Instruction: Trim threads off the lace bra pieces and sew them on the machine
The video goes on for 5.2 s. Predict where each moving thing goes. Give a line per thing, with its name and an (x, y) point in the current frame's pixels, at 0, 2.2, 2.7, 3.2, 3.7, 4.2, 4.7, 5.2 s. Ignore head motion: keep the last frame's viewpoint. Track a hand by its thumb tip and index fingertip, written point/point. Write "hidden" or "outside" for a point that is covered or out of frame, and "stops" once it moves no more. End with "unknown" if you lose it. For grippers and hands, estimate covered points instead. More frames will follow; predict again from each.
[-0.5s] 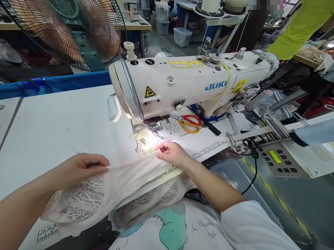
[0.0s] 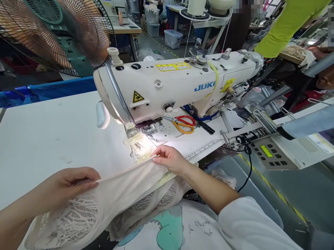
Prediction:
pale pink lace bra: (102, 201) (102, 180) (86, 187) (102, 183) (114, 179) (103, 174) (99, 171) (95, 168)
left hand: (97, 181)/(99, 189) (113, 156)/(115, 157) (136, 160)/(134, 167) (126, 145)/(124, 150) (133, 141)/(134, 144) (145, 149)/(140, 144) (144, 145)/(140, 140) (141, 143)/(139, 136)
right hand: (152, 161)/(154, 158) (143, 155)/(147, 156) (138, 164)/(142, 159) (141, 184)/(148, 188) (154, 168)/(148, 161) (152, 180)/(146, 172) (149, 174)/(142, 166) (145, 173)/(140, 166)

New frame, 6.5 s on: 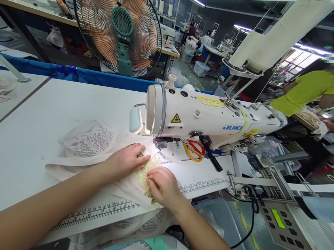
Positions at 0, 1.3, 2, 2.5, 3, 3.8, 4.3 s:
pale pink lace bra: (102, 156) (108, 155) (81, 180) (93, 176) (86, 180) (95, 163) (97, 158)
left hand: (143, 162)/(147, 160) (86, 152)/(97, 141) (66, 144)/(72, 150) (147, 141)/(143, 137) (138, 156)/(143, 154) (146, 156)/(150, 148) (148, 153)/(151, 148)
right hand: (150, 180)/(147, 184) (141, 192)/(140, 188) (160, 184)/(157, 190) (124, 212)/(122, 209) (121, 186)/(126, 174) (145, 181)/(145, 169) (148, 178)/(148, 168)

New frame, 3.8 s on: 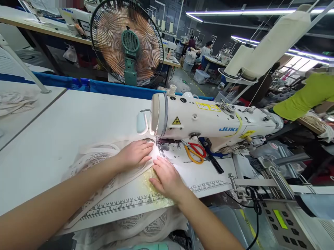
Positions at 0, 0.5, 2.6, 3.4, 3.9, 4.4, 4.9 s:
pale pink lace bra: (104, 163) (107, 158) (114, 129) stops
pale pink lace bra: (138, 228) (138, 228) (128, 235) outside (102, 170) (97, 167) (101, 165)
left hand: (150, 156)/(154, 150) (152, 154)/(154, 150) (103, 169)/(106, 154) outside/(73, 226) (61, 180)/(73, 176) (137, 168)/(145, 168) (155, 163)/(155, 153)
right hand: (150, 180)/(150, 169) (152, 177)/(152, 168) (168, 224)/(159, 220) outside/(170, 239) (154, 173)/(147, 169) (152, 173)/(145, 164) (160, 186)/(155, 175)

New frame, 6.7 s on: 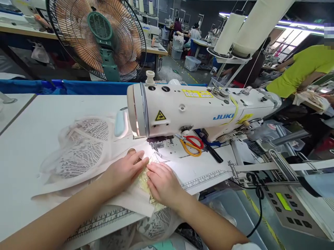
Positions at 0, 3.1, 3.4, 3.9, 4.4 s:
pale pink lace bra: (89, 168) (86, 185) (88, 182) (88, 178) (88, 173)
left hand: (141, 165)/(148, 160) (138, 160)/(142, 155) (142, 163)/(146, 153) (144, 158)/(146, 150) (143, 157)/(146, 149)
right hand: (149, 181)/(144, 175) (138, 174)/(136, 167) (148, 178)/(144, 170) (150, 177)/(146, 169) (150, 175)/(147, 167)

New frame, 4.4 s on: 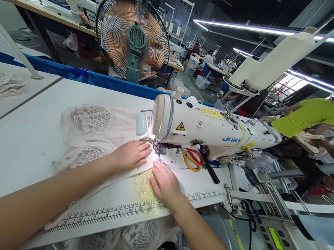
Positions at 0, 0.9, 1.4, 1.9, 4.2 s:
pale pink lace bra: (94, 161) (96, 152) (96, 147) (105, 143) (104, 122)
pale pink lace bra: (128, 237) (128, 237) (128, 237) (128, 237) (79, 196)
left hand: (147, 159)/(151, 152) (144, 160)/(152, 163) (143, 150)/(150, 154) (106, 164)/(102, 167) (56, 166)/(82, 154)
right hand: (151, 179)/(148, 170) (150, 178)/(148, 167) (150, 178)/(147, 168) (147, 194)/(141, 184) (142, 187)/(142, 187)

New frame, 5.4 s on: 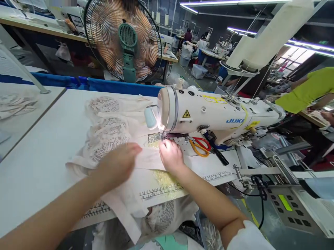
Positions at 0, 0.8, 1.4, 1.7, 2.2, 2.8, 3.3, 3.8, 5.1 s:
pale pink lace bra: (115, 163) (116, 155) (115, 156) (115, 156) (115, 154) (116, 152) (119, 151) (120, 152) (110, 183)
right hand: (162, 151)/(158, 149) (168, 176)/(163, 167) (167, 184)/(163, 172) (164, 182)/(162, 168) (159, 178)/(159, 164) (165, 169)/(162, 164) (170, 165)/(166, 163) (169, 165)/(165, 163) (177, 166)/(177, 172)

